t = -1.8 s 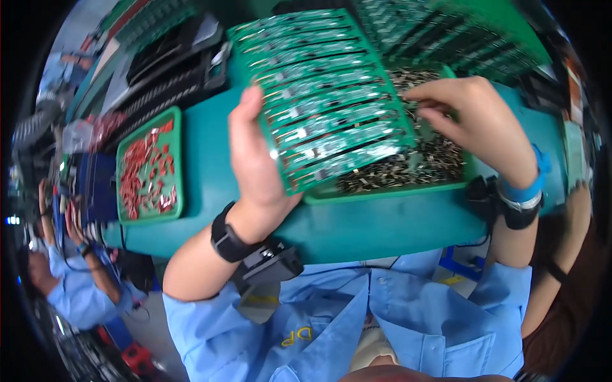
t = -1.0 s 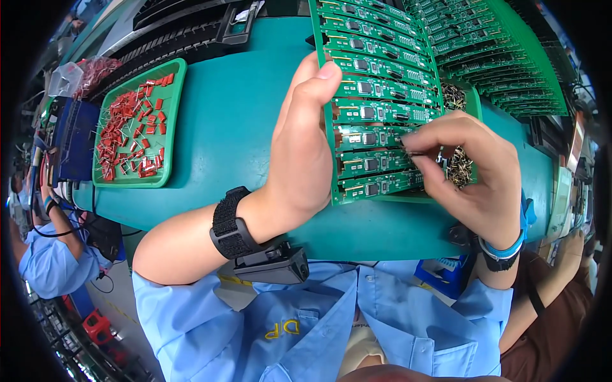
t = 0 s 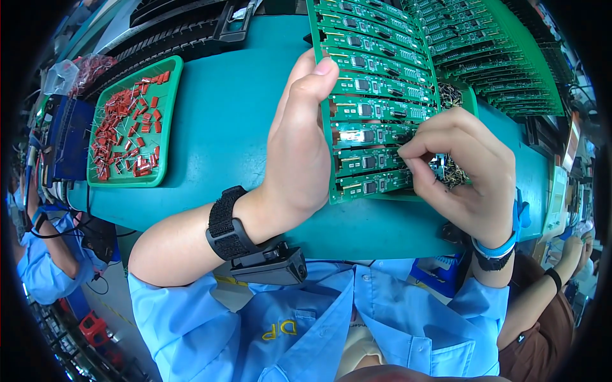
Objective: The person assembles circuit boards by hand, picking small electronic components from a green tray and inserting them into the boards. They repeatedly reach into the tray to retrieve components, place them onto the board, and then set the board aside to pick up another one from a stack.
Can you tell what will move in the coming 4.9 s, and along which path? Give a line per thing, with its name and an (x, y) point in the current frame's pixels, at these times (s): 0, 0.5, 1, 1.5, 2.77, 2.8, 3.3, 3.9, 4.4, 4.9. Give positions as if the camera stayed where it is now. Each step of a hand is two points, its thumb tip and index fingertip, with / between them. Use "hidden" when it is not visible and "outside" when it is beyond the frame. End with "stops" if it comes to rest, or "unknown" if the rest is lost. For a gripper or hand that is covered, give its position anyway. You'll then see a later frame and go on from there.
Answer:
green circuit board panel: (375, 94) (373, 90) (372, 87) (370, 87) (358, 74) (360, 74) (359, 78) (367, 82) stops
small black leaded component: (402, 158) (403, 154) (404, 143) (400, 146) hidden hidden hidden hidden hidden hidden
small black leaded component: hidden hidden hidden hidden hidden hidden hidden (443, 103) (386, 164) (377, 169)
right hand: (418, 162)/(412, 149) (421, 160)/(416, 149) (418, 156)/(418, 142) (412, 156)/(413, 142) (418, 164)/(426, 148) (416, 168)/(424, 151) (435, 145)/(437, 135) (452, 114)/(449, 99) (406, 174)/(403, 162) (399, 180)/(401, 172)

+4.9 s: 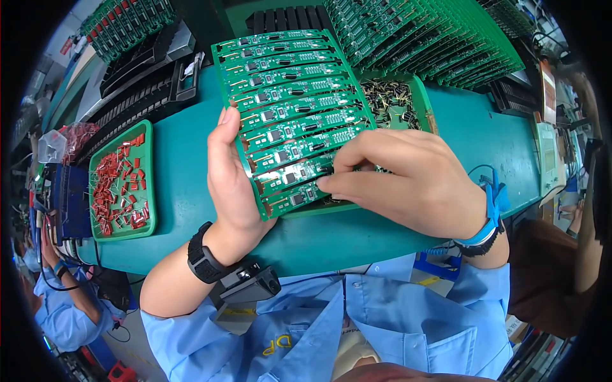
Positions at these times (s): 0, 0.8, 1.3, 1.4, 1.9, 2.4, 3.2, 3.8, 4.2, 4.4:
green circuit board panel: (294, 115) (294, 113) (299, 101) (292, 105) outside outside (333, 16) (333, 15) (337, 18) (342, 15)
small black leaded component: (320, 187) (333, 184) hidden hidden hidden hidden hidden hidden hidden hidden
right hand: (346, 191)/(342, 184) (348, 188)/(346, 174) (344, 218)/(323, 170) (362, 200)/(351, 133) (371, 105)/(363, 72) (357, 158)/(347, 131) (357, 163)/(345, 140) stops

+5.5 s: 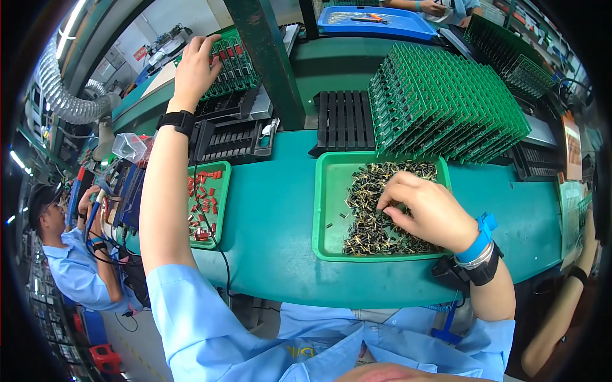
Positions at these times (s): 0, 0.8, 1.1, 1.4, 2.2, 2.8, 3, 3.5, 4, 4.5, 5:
green circuit board panel: (218, 65) (218, 51) (179, 62) (188, 176) (370, 229) (372, 234) (372, 234) (372, 233) (371, 231) (372, 231) (373, 237)
small black leaded component: hidden (382, 191) (375, 195) (383, 179) (401, 168) (394, 171) (393, 173) (394, 174) (392, 173) (393, 173) (386, 170)
left hand: (220, 57)/(219, 38) (215, 72)/(200, 70) (167, 79)/(156, 73) (145, 174)/(156, 149) (340, 229)/(351, 147) (341, 239)/(352, 151) (342, 239)/(351, 151) unknown
right hand: (390, 212)/(387, 203) (390, 198)/(389, 186) (382, 200)/(379, 190) (393, 184)/(392, 174) (410, 173)/(413, 164) (406, 178)/(408, 170) (406, 178)/(407, 171) (406, 179)/(407, 171) (400, 180)/(405, 170) (402, 183)/(407, 175) (399, 186)/(397, 175)

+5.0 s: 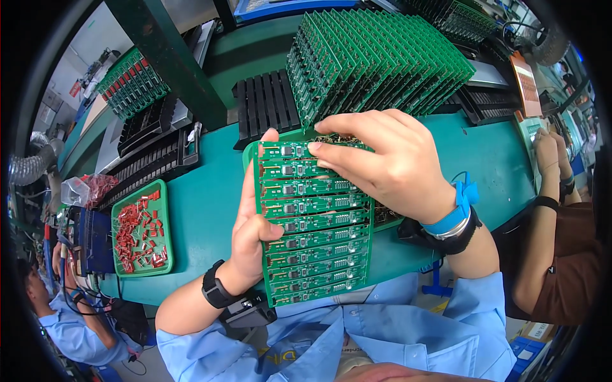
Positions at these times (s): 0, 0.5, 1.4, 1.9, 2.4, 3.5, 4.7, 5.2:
green circuit board panel: (317, 222) (297, 202) (286, 188) (284, 187) (297, 198) (316, 218) stops
small black leaded component: hidden hidden hidden hidden (337, 136) (317, 160) (312, 161) (314, 165)
left hand: (278, 234)/(274, 135) (243, 198)/(271, 147) (226, 184)/(264, 150) (229, 182)/(261, 146) (251, 195)/(272, 150) (276, 220)/(290, 162) (273, 216)/(286, 160) (279, 219)/(285, 157)
right hand: (332, 159)/(325, 148) (346, 137)/(341, 116) (349, 185)/(337, 173) (351, 159)/(349, 150) (351, 141)/(346, 131) (332, 159)/(330, 151) (326, 167)/(328, 156) (327, 171)/(331, 161)

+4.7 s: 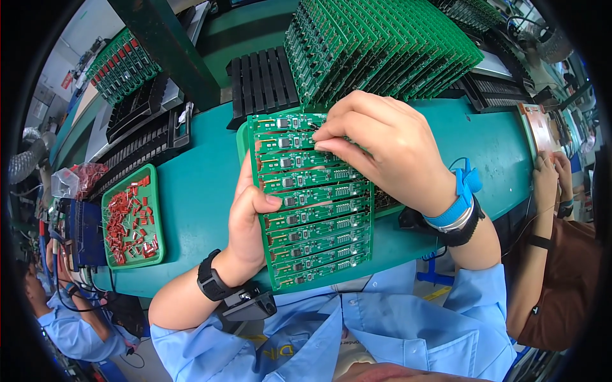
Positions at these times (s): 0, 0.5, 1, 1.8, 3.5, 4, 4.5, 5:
green circuit board panel: (313, 199) (315, 202) (321, 204) (298, 189) (296, 189) (314, 205) stops
small black leaded component: hidden hidden hidden hidden (353, 102) (312, 155) (312, 164) (308, 165)
left hand: (271, 202)/(284, 142) (277, 205)/(282, 139) (274, 199)/(286, 139) (237, 181)/(271, 151) (237, 178)/(267, 148) (257, 197)/(288, 145) stops
right hand: (328, 149)/(330, 137) (329, 154)/(334, 143) (332, 143)/(337, 137) (352, 163)/(355, 149) (358, 112)/(356, 101) (329, 158)/(327, 148) (328, 164)/(329, 157) (325, 166)/(323, 159)

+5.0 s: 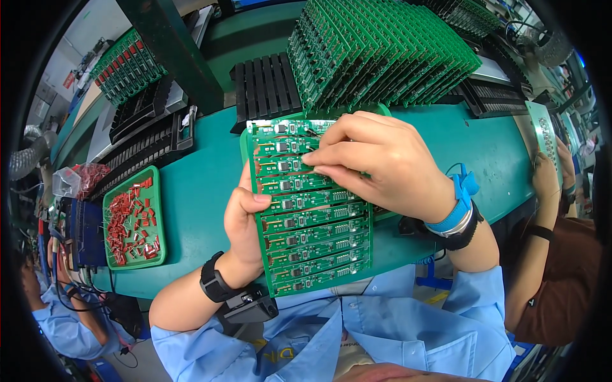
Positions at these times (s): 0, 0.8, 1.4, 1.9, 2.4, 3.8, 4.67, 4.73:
green circuit board panel: (312, 205) (310, 201) (297, 173) (301, 174) (301, 164) (307, 182) (310, 187) hidden
small black leaded component: (310, 166) (308, 154) hidden hidden hidden hidden hidden hidden
small black leaded component: hidden hidden hidden hidden hidden (328, 143) (314, 156) (314, 156)
left hand: (259, 197)/(287, 146) (252, 191)/(280, 146) (227, 161)/(262, 140) (237, 159)/(270, 145) (239, 150)/(271, 141) (238, 166)/(271, 142) (247, 181)/(276, 137) unknown
right hand: (326, 168)/(324, 160) (327, 165)/(326, 158) (351, 188)/(349, 173) (351, 178)/(341, 163) (351, 154)/(333, 143) (344, 143)/(336, 130) (328, 159)/(327, 150) (328, 158)/(326, 149)

